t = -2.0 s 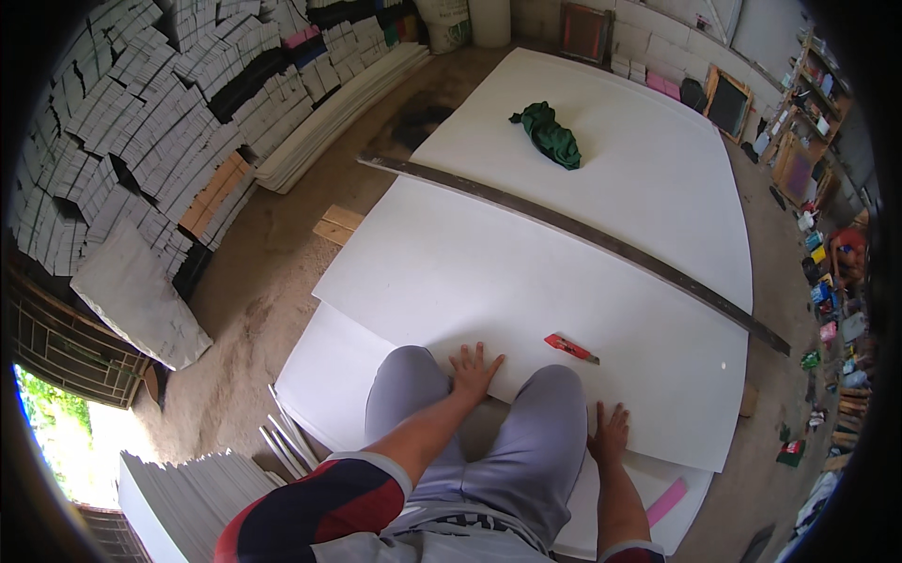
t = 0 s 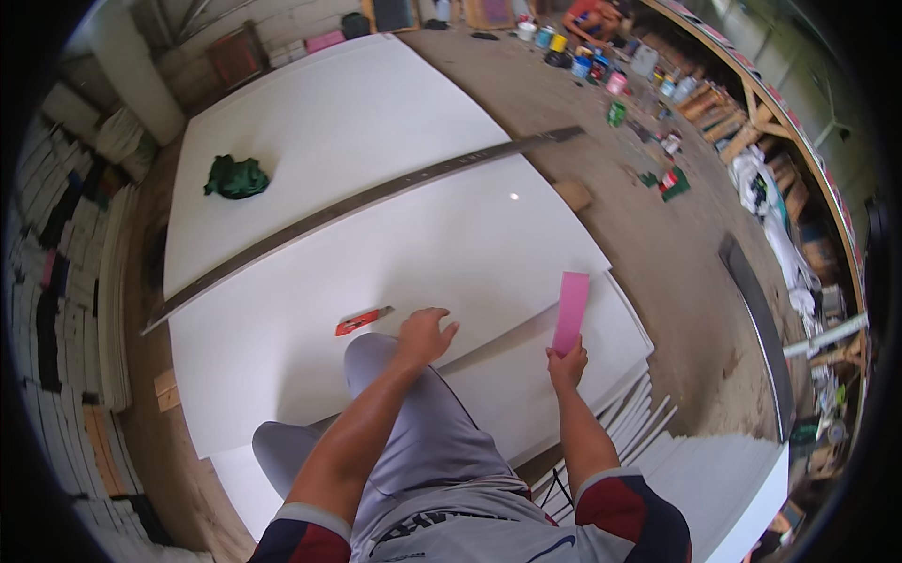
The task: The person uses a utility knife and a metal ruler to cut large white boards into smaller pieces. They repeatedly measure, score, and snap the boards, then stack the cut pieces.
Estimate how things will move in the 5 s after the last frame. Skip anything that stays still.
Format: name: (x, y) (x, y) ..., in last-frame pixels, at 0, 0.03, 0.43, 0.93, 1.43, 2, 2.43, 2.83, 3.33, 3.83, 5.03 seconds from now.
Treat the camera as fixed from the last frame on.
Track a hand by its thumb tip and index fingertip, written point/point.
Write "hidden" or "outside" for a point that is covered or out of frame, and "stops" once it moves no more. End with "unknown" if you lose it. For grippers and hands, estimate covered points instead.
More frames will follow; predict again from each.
pink foam strip: (569, 312) (558, 307) (361, 252) (221, 346) (191, 411) (187, 422) (188, 420) (188, 420) (187, 415) (203, 406) (194, 412)
red utility knife: (362, 321) (362, 321) (362, 321) (362, 321) (362, 321) (362, 321) (362, 321) (362, 321) (362, 321) (362, 321) (203, 351)
left hand: (453, 325)/(442, 314) (453, 323)/(442, 311) (391, 284)/(372, 268) (242, 361)/(232, 343) (220, 443)/(222, 450) (223, 448)/(224, 457) (224, 452)/(226, 457) (225, 455)/(227, 458) (207, 423)/(195, 427) (209, 398)/(203, 395) (199, 399)/(195, 399)
right hand: (546, 353)/(577, 335) (539, 347)/(571, 327) (388, 304)/(400, 255) (240, 298)/(231, 263) (200, 369)/(198, 356) (200, 389)/(191, 373) (201, 390)/(192, 373) (203, 391)/(194, 374) (203, 390)/(196, 374) (238, 359)/(229, 345) (224, 342)/(223, 337)

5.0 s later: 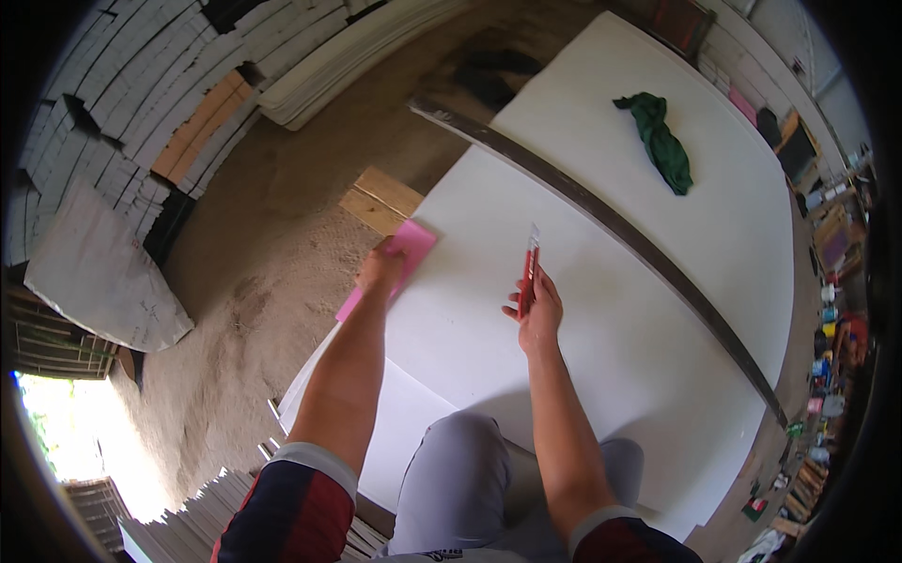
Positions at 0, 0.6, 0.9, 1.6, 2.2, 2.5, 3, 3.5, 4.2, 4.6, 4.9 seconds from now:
pink foam strip: (395, 267) (407, 264) (407, 263) (406, 301) (665, 339) (698, 404) (704, 482) stops
red utility knife: (528, 277) (433, 223) (428, 223) (556, 276) (713, 415) (711, 475) (696, 518) (691, 515) (696, 516) stops
left hand: (405, 248)/(395, 236) (415, 251)/(399, 237) (413, 251)/(397, 238) (425, 281)/(402, 262) (668, 312)/(652, 309) (704, 400)/(692, 383) (709, 412)/(706, 403) (719, 477)/(724, 474) (714, 470)/(715, 467) stops
right hand: (534, 278)/(532, 265) (458, 237)/(435, 218) (446, 237)/(431, 219) (561, 287)/(559, 272) (672, 387)/(670, 390) (689, 447)/(683, 446) (687, 513)/(683, 519) (670, 512)/(670, 519) stops

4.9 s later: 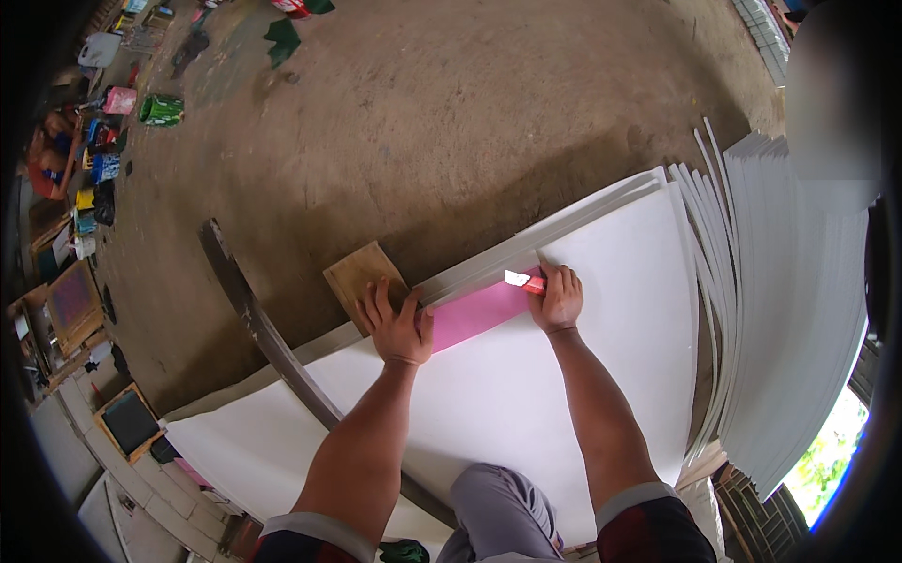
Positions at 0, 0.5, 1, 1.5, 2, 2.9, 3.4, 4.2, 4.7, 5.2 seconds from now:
pink foam strip: (479, 311) (477, 308) (474, 310) (475, 314) (475, 318) (464, 328) (464, 323) (467, 319) stops
red utility knife: (533, 284) (531, 297) (545, 293) (541, 286) (548, 273) (546, 251) (547, 243) (548, 239) (464, 352) (411, 337)
left hand: (431, 307)/(417, 289) (432, 316)/(416, 298) (433, 314)/(420, 302) (432, 307)/(419, 297) (434, 297)/(427, 287) (449, 330)/(423, 283) (448, 329)/(422, 283) (437, 300)/(430, 276) (431, 289)/(432, 248) (436, 288)/(435, 254)
right hand: (534, 281)/(544, 262) (531, 292)/(543, 272) (535, 294)/(551, 289) (535, 287)/(548, 286) (540, 276)/(554, 280) (537, 256)/(552, 254) (542, 251)/(551, 251) (541, 248)/(551, 249) (462, 363)/(471, 349) (426, 357)/(409, 329)

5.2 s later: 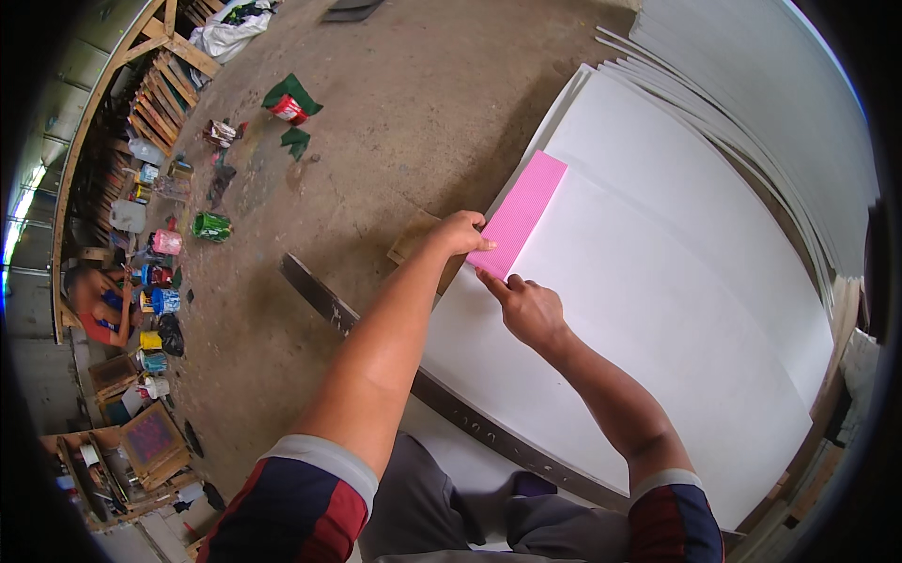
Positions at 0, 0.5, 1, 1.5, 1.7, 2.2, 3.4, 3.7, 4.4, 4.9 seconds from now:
pink foam strip: (519, 214) (521, 215) (526, 221) (609, 178) (652, 156) stops
red utility knife: (489, 280) (483, 277) (543, 252) (633, 202) (662, 237) (621, 443) (681, 418) (686, 430) (693, 441) (690, 443)
long dark metal ruler: (465, 418) (465, 418) (465, 418) (465, 418) (465, 418) (465, 418) (663, 415) (639, 410) (633, 387) (644, 392)
left hand: (495, 248)/(481, 229) (496, 246)/(484, 227) (498, 261)/(489, 244) (532, 343)/(511, 290) (542, 344)/(528, 289) (524, 440)/(543, 390) (559, 358)/(578, 329) (568, 378)/(595, 338) (585, 389)/(598, 356) (566, 383)/(592, 356)
right hand: (514, 296)/(483, 270) (500, 296)/(481, 267) (533, 262)/(537, 273) (616, 198)/(610, 206) (652, 238)/(654, 244) (618, 447)/(627, 449) (678, 428)/(696, 417) (673, 443)/(695, 426) (681, 447)/(701, 431) (680, 446)/(699, 433)

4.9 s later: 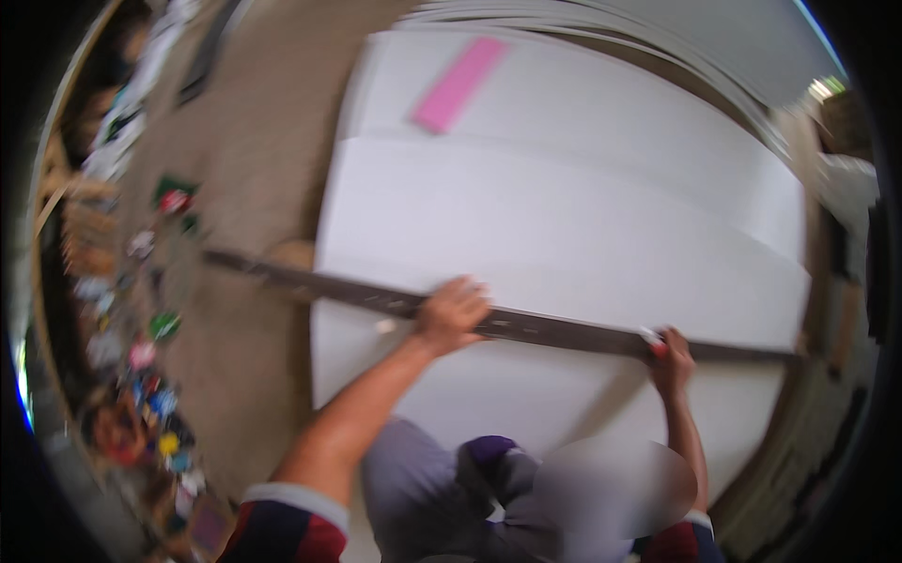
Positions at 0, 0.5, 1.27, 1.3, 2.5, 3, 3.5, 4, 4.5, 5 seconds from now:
red utility knife: (657, 345) (629, 348) (630, 364) (630, 364) (681, 343) (686, 342) (696, 345) (685, 345) (684, 345) (685, 353)
long dark metal ruler: (528, 328) (574, 346) (557, 364) (559, 365) (606, 346) (609, 345) (560, 338) (584, 343) (605, 349) (593, 348)
left hand: (478, 338)/(486, 303) (467, 344)/(490, 290) (460, 359)/(484, 309) (459, 358)/(483, 308) (447, 340)/(480, 292) (452, 338)/(479, 292) (482, 345)/(500, 294) (456, 345)/(481, 298) (454, 340)/(476, 297) (464, 342)/(482, 299)
right hand: (648, 351)/(662, 331) (628, 357)/(642, 334) (632, 364)/(643, 343) (632, 364)/(643, 344) (673, 361)/(691, 339) (678, 354)/(695, 339) (683, 364)/(701, 335) (677, 360)/(693, 335) (674, 362)/(692, 337) (675, 366)/(701, 333)

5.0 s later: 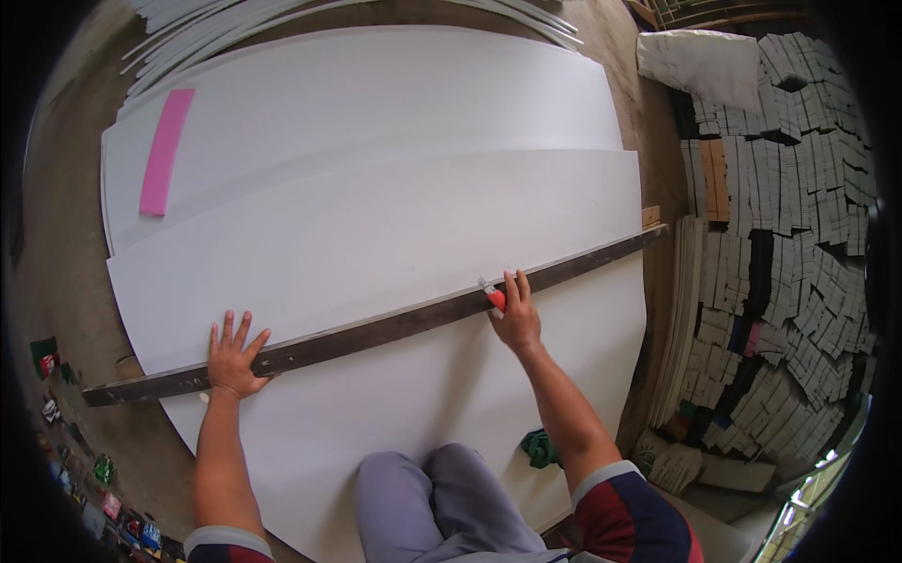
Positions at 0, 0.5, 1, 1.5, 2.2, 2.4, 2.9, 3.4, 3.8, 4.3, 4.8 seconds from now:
red utility knife: (496, 297) (488, 295) (489, 296) (406, 299) (346, 293) (358, 286) (221, 330) (172, 366) (167, 368) (219, 359) (333, 335)
long dark metal ruler: (395, 327) (391, 331) (392, 330) (330, 350) (257, 366) (252, 364) (244, 364) (221, 370) (217, 374) (251, 364) (319, 353)
left hand: (273, 374)/(266, 333) (283, 375)/(279, 333) (283, 374)/(279, 332) (293, 377)/(290, 330) (128, 392)/(158, 403) (136, 388)/(170, 393) (141, 381)/(170, 392) (141, 380)/(172, 394) (139, 381)/(171, 393) (134, 384)/(166, 392) (129, 389)/(161, 394)
right hand: (493, 312)/(507, 272) (496, 318)/(506, 288) (497, 316)/(506, 287) (411, 302)/(415, 281) (351, 300)/(353, 283) (358, 292)/(363, 277) (227, 346)/(228, 336) (184, 371)/(184, 363) (184, 375)/(184, 367) (240, 363)/(239, 360) (360, 337)/(360, 331)

